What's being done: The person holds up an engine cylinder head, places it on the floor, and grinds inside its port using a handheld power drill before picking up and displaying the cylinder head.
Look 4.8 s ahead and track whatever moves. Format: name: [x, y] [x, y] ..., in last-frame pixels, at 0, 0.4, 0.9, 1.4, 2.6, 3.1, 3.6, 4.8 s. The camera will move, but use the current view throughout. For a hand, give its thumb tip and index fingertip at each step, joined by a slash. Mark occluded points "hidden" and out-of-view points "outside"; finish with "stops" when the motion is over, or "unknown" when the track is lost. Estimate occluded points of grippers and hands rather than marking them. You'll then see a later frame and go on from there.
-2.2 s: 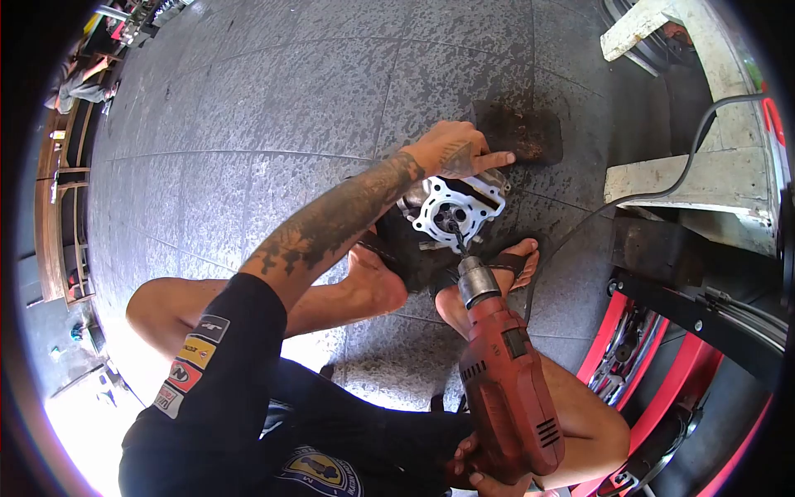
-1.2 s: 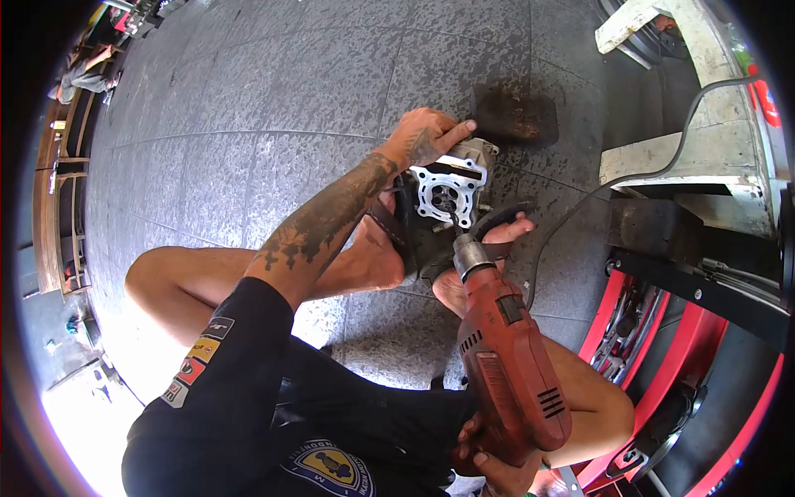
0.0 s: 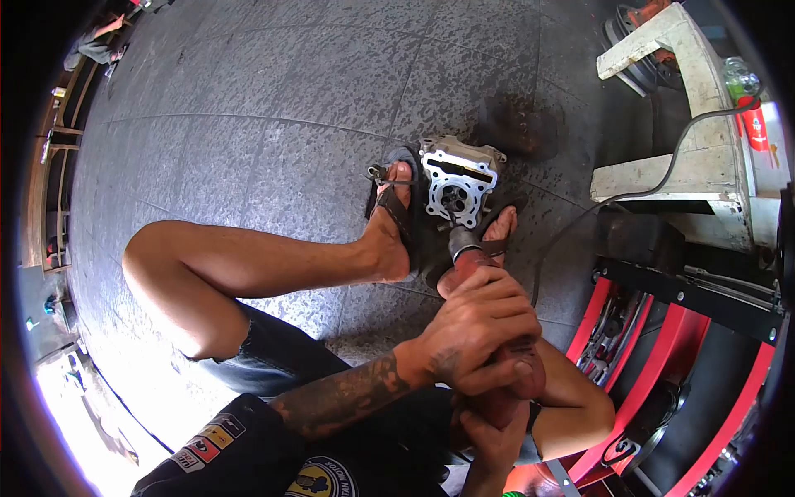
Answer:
red corded power drill: [494, 335] [481, 326] [488, 324] [487, 321] [487, 299] [485, 297] [489, 299] [486, 292]
left hand: [525, 377]/[528, 332] [507, 339]/[509, 310] [518, 337]/[515, 312] [517, 331]/[515, 307] [510, 288]/[510, 278] [507, 287]/[506, 275] [511, 280]/[509, 274] [511, 267]/[511, 266]
right hand: [469, 414]/[493, 367] [454, 390]/[485, 346] [459, 392]/[492, 345] [459, 386]/[492, 342] [465, 360]/[498, 317] [462, 360]/[498, 315] [466, 359]/[496, 318] [476, 346]/[506, 305]

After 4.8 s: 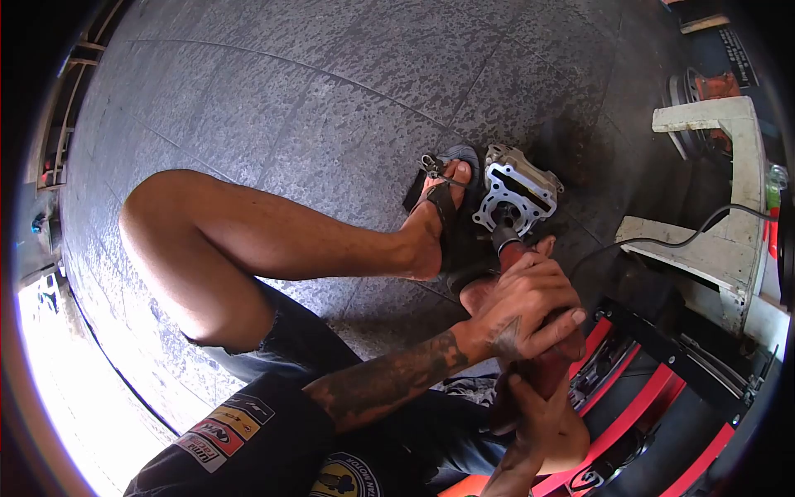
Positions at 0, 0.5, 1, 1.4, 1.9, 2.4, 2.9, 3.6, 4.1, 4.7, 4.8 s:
red corded power drill: [537, 329] [537, 332] [533, 328] [533, 330] [535, 325] [535, 321] [535, 320] [535, 331] [536, 323] [553, 317] [560, 317]
left hand: [576, 319]/[567, 312] [575, 321]/[567, 316] [576, 322]/[565, 315] [575, 326]/[563, 319] [574, 313]/[564, 307] [573, 305]/[564, 300] [578, 306]/[567, 300] [577, 320]/[565, 313] [573, 306]/[565, 303] [584, 291]/[575, 289] [588, 292]/[580, 291]
right hand: [513, 377]/[543, 340] [515, 378]/[548, 336] [510, 376]/[543, 339] [508, 376]/[543, 340] [515, 371]/[544, 334] [514, 367]/[544, 328] [512, 368]/[542, 327] [510, 375]/[540, 339] [515, 367]/[544, 329] [529, 361]/[560, 314] [543, 368]/[569, 316]

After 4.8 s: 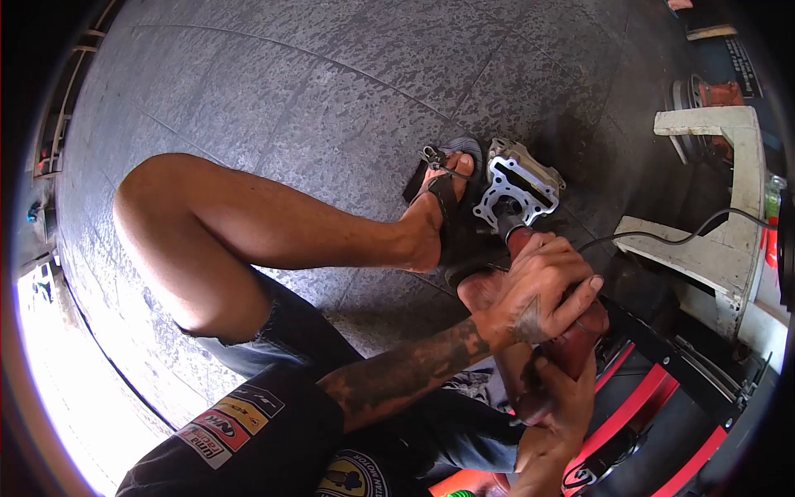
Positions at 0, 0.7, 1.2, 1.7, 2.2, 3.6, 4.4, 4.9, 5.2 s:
red corded power drill: [562, 313] [571, 299] [569, 293] [572, 297] [570, 304] [555, 312] [550, 312] stops
left hand: [591, 289]/[582, 288] [598, 258]/[586, 267] [596, 256]/[584, 264] [600, 260]/[584, 269] [600, 265]/[586, 272] [590, 290]/[583, 288] [591, 298]/[582, 295] [584, 303]/[576, 295] [581, 294]/[574, 293]
right hand: [543, 364]/[570, 313] [561, 348]/[578, 300] [560, 349]/[578, 302] [561, 354]/[578, 300] [563, 355]/[578, 303] [535, 365]/[558, 325] [529, 365]/[558, 316] [527, 368]/[558, 321] [528, 366]/[557, 315]

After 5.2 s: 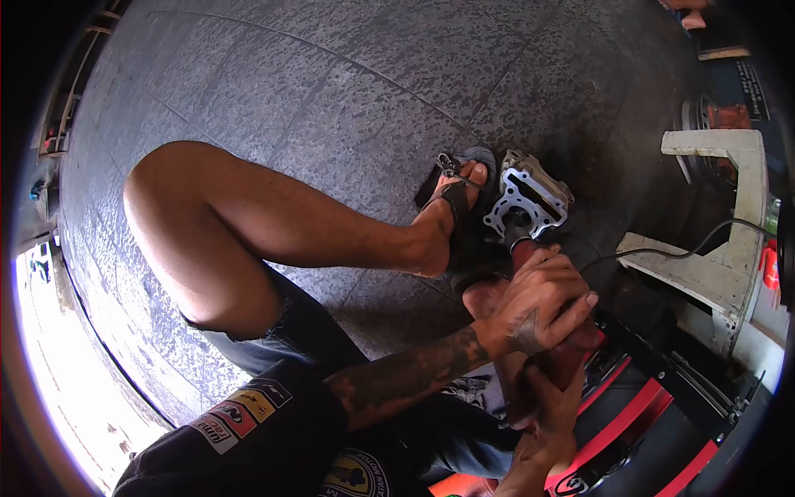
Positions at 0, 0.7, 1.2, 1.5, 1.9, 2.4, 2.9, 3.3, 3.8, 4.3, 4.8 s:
red corded power drill: [551, 322] [558, 318] [555, 329] [549, 328] [539, 323] [501, 323] [491, 313] [476, 310] [502, 317] [489, 318] [485, 318]
left hand: [587, 306]/[579, 305] [593, 293]/[585, 294] [590, 319]/[583, 312] [587, 323]/[578, 315] [574, 328]/[564, 320] [530, 332]/[534, 322] [507, 262]/[504, 282] [491, 257]/[491, 285] [520, 270]/[520, 284] [489, 260]/[502, 291] [485, 258]/[499, 296]
right hand: [532, 373]/[561, 325] [539, 376]/[564, 332] [534, 379]/[560, 337] [521, 378]/[555, 335] [499, 375]/[528, 345] [449, 362]/[514, 342] [446, 368]/[516, 335] [433, 367]/[511, 334] [462, 377]/[529, 331] [454, 379]/[527, 334] [449, 385]/[519, 335]

